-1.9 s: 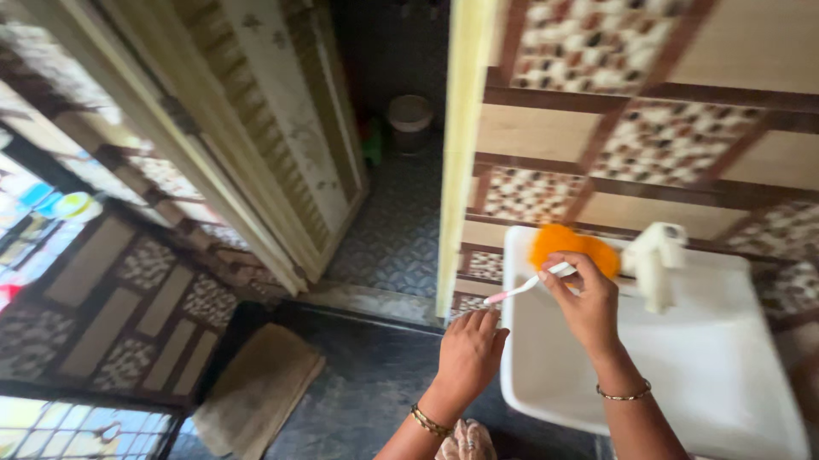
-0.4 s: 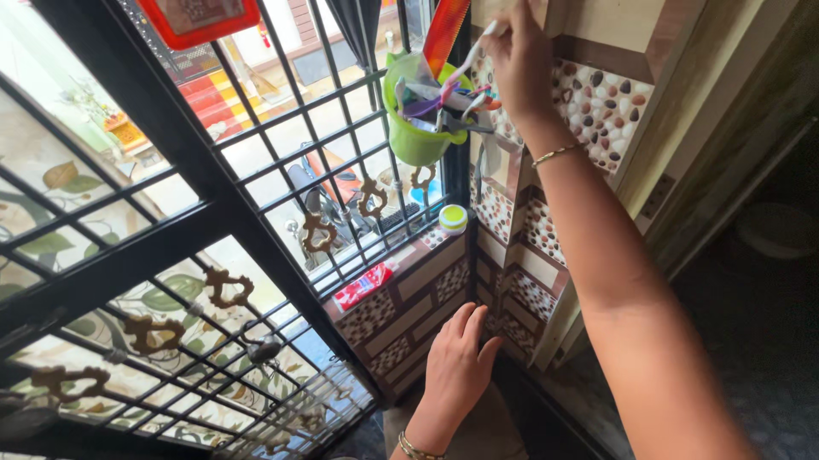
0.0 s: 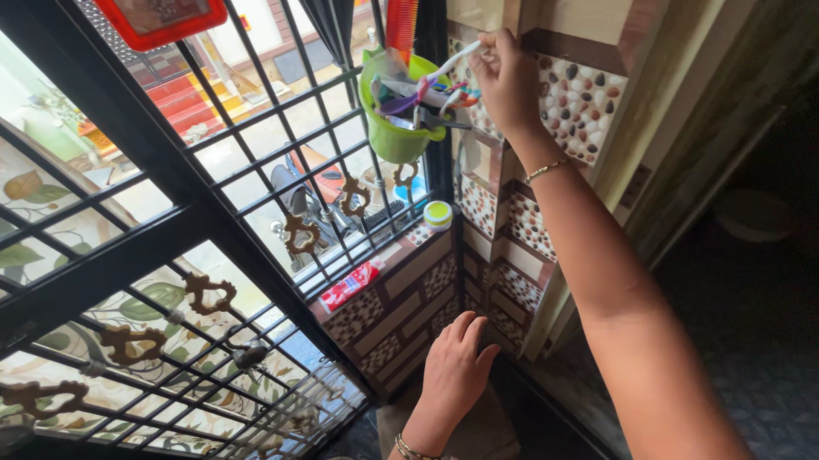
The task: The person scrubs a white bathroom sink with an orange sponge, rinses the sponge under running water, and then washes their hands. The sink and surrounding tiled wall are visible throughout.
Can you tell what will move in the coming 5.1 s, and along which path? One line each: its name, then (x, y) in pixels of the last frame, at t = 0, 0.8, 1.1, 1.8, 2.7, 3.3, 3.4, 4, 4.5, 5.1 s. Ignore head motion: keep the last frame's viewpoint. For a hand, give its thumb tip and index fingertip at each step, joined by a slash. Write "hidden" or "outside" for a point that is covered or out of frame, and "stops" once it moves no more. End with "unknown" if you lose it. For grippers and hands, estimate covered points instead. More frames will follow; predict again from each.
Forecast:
white and pink toothbrush: (449, 64) (391, 41) hidden hidden hidden hidden hidden hidden hidden hidden
orange sponge: (726, 350) (726, 350) (726, 350) (726, 350) (726, 350) (726, 350) outside outside outside outside
left hand: (495, 350)/(481, 318) (597, 413)/(585, 371) outside/(709, 431) outside outside outside outside outside outside outside
right hand: (471, 52)/(482, 40) (572, 299)/(580, 269) (715, 370)/(730, 349) outside outside outside outside outside outside outside

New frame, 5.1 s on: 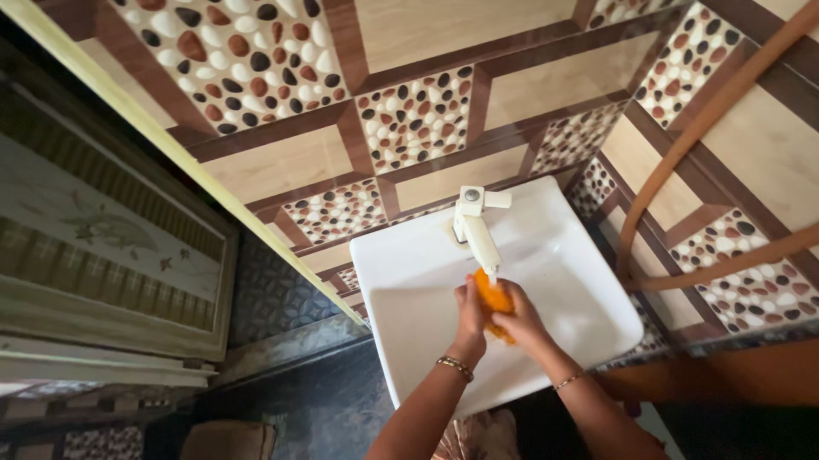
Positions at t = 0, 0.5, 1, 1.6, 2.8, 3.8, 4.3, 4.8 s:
orange sponge: (494, 300) (527, 231) (538, 217) (541, 214) (411, 259) (433, 264) (425, 267) (450, 272)
white faucet handle: (489, 198) (489, 198) (489, 198) (471, 196) (480, 216) stops
left hand: (470, 281)/(475, 283) (507, 277)/(515, 283) (499, 252)/(493, 246) (492, 227)/(489, 219) (333, 300)/(335, 281) (342, 293)/(342, 277) (335, 296)/(337, 279) (329, 296)/(338, 279)
right hand: (497, 315)/(497, 288) (510, 241)/(513, 210) (507, 224)/(511, 206) (515, 227)/(525, 202) (388, 280)/(392, 256) (403, 273)/(419, 251) (398, 278)/(408, 260) (431, 293)/(436, 263)

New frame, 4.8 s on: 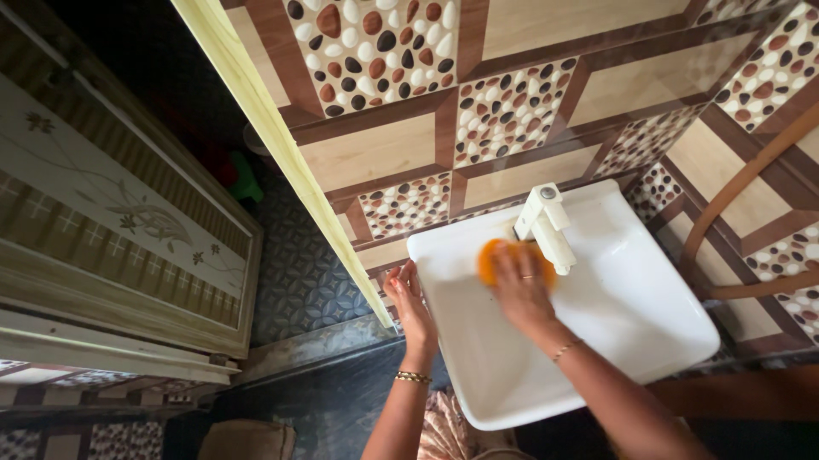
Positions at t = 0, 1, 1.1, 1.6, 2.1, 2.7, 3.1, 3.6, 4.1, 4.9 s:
orange sponge: (514, 264) (602, 236) (573, 254) (548, 280) (540, 291) (496, 298) (534, 293) (456, 303) (515, 309) (508, 355)
left hand: (393, 284)/(398, 268) (430, 269)/(419, 256) (433, 268)/(418, 256) (454, 266)/(436, 255) (456, 271)/(435, 258) (429, 298)/(416, 277) (434, 323)/(421, 301) (437, 333)/(424, 302) (479, 320)/(459, 293) (491, 330)/(467, 298)
right hand: (493, 285)/(500, 255) (571, 240)/(586, 238) (572, 243)/(591, 240) (549, 253)/(563, 255) (540, 260)/(558, 260) (496, 281)/(511, 278) (529, 273)/(532, 271) (455, 331)/(452, 303) (509, 327)/(500, 315) (500, 382)/(491, 369)

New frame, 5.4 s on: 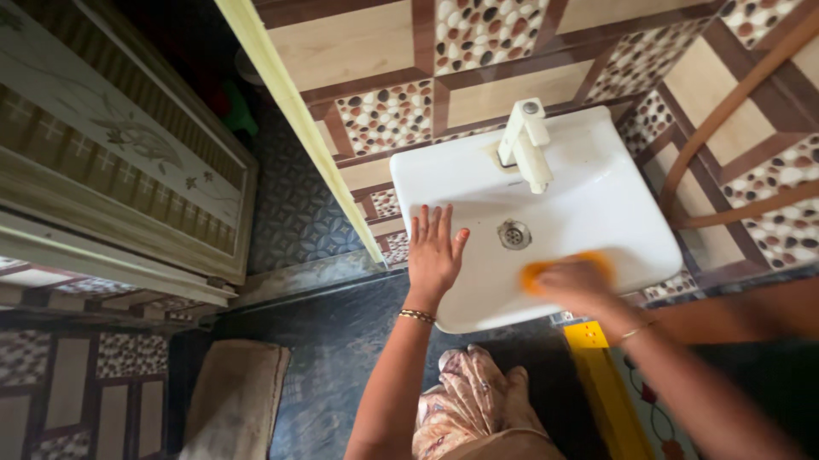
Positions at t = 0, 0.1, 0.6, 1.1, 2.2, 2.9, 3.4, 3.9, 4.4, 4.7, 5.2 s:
orange sponge: (564, 272) (506, 291) (644, 230) (619, 230) (635, 189) (636, 200) (653, 252) (600, 264) (571, 214) (620, 176) (546, 208)
left hand: (466, 231)/(446, 206) (467, 231)/(447, 206) (470, 231)/(450, 209) (479, 228)/(456, 208) (483, 229)/(459, 210) (483, 227)/(461, 213) (480, 225)/(460, 236) (481, 228)/(459, 226) (479, 228)/(459, 223) (481, 227)/(460, 225) (480, 231)/(458, 238)
right hand: (548, 292)/(551, 292) (493, 314)/(496, 312) (630, 256)/(621, 242) (607, 251)/(592, 235) (626, 222)/(624, 215) (622, 233)/(610, 212) (637, 259)/(630, 252) (585, 272)/(587, 276) (558, 241)/(549, 218) (617, 204)/(598, 197) (552, 226)/(531, 221)

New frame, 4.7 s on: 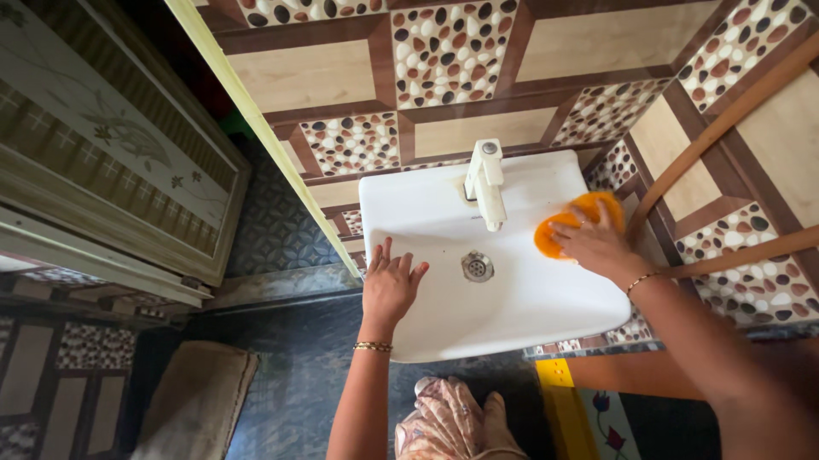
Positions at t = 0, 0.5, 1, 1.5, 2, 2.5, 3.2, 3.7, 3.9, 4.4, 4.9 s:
orange sponge: (578, 224) (505, 247) (517, 237) (556, 217) (517, 276) (561, 233) (544, 250) (582, 313) (484, 326) (557, 304) (426, 325)
left hand: (426, 264)/(409, 258) (425, 267)/(405, 271) (423, 266)/(404, 272) (423, 268)/(402, 275) (427, 268)/(406, 275) (429, 269)/(407, 275) (427, 269)/(406, 277) (427, 265)/(411, 271) (427, 267)/(415, 260) (399, 263)/(391, 241) (417, 265)/(406, 246)
right hand: (572, 251)/(557, 242) (509, 266)/(490, 259) (507, 252)/(489, 238) (560, 241)/(535, 229) (508, 311)/(497, 285) (558, 253)/(552, 243) (539, 264)/(522, 246) (577, 326)/(577, 318) (479, 337)/(483, 326) (549, 319)/(549, 307) (430, 342)/(429, 338)

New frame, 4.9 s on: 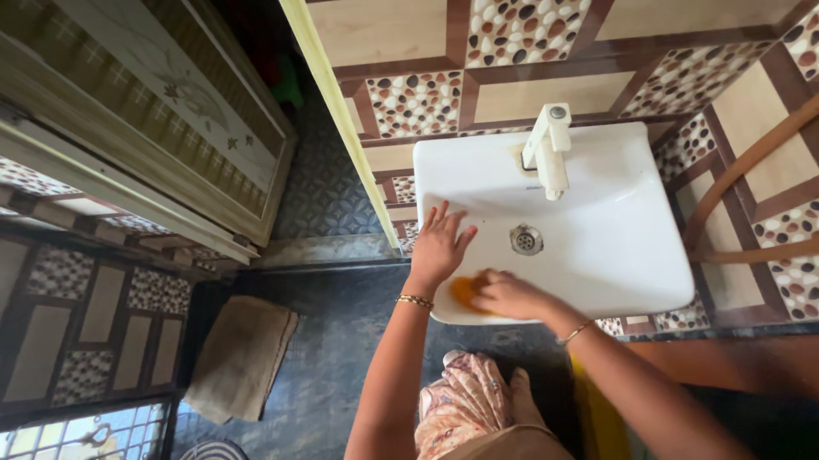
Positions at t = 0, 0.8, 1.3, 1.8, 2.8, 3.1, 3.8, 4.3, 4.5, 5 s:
orange sponge: (473, 293) (457, 253) (477, 228) (489, 228) (523, 255) (529, 242) (546, 245) (539, 244) (530, 247) (488, 229)
left hand: (474, 230)/(462, 211) (466, 272)/(439, 239) (459, 268)/(433, 234) (473, 253)/(451, 217) (475, 247)/(456, 216) (480, 249)/(462, 218) (475, 249)/(460, 220) stops
right hand: (477, 308)/(474, 305) (441, 280)/(439, 241) (468, 243)/(470, 233) (484, 240)/(480, 226) (526, 273)/(519, 256) (524, 256)/(523, 236) (530, 263)/(528, 248) (519, 259)/(529, 251) (519, 256)/(530, 255) (485, 248)/(481, 235)

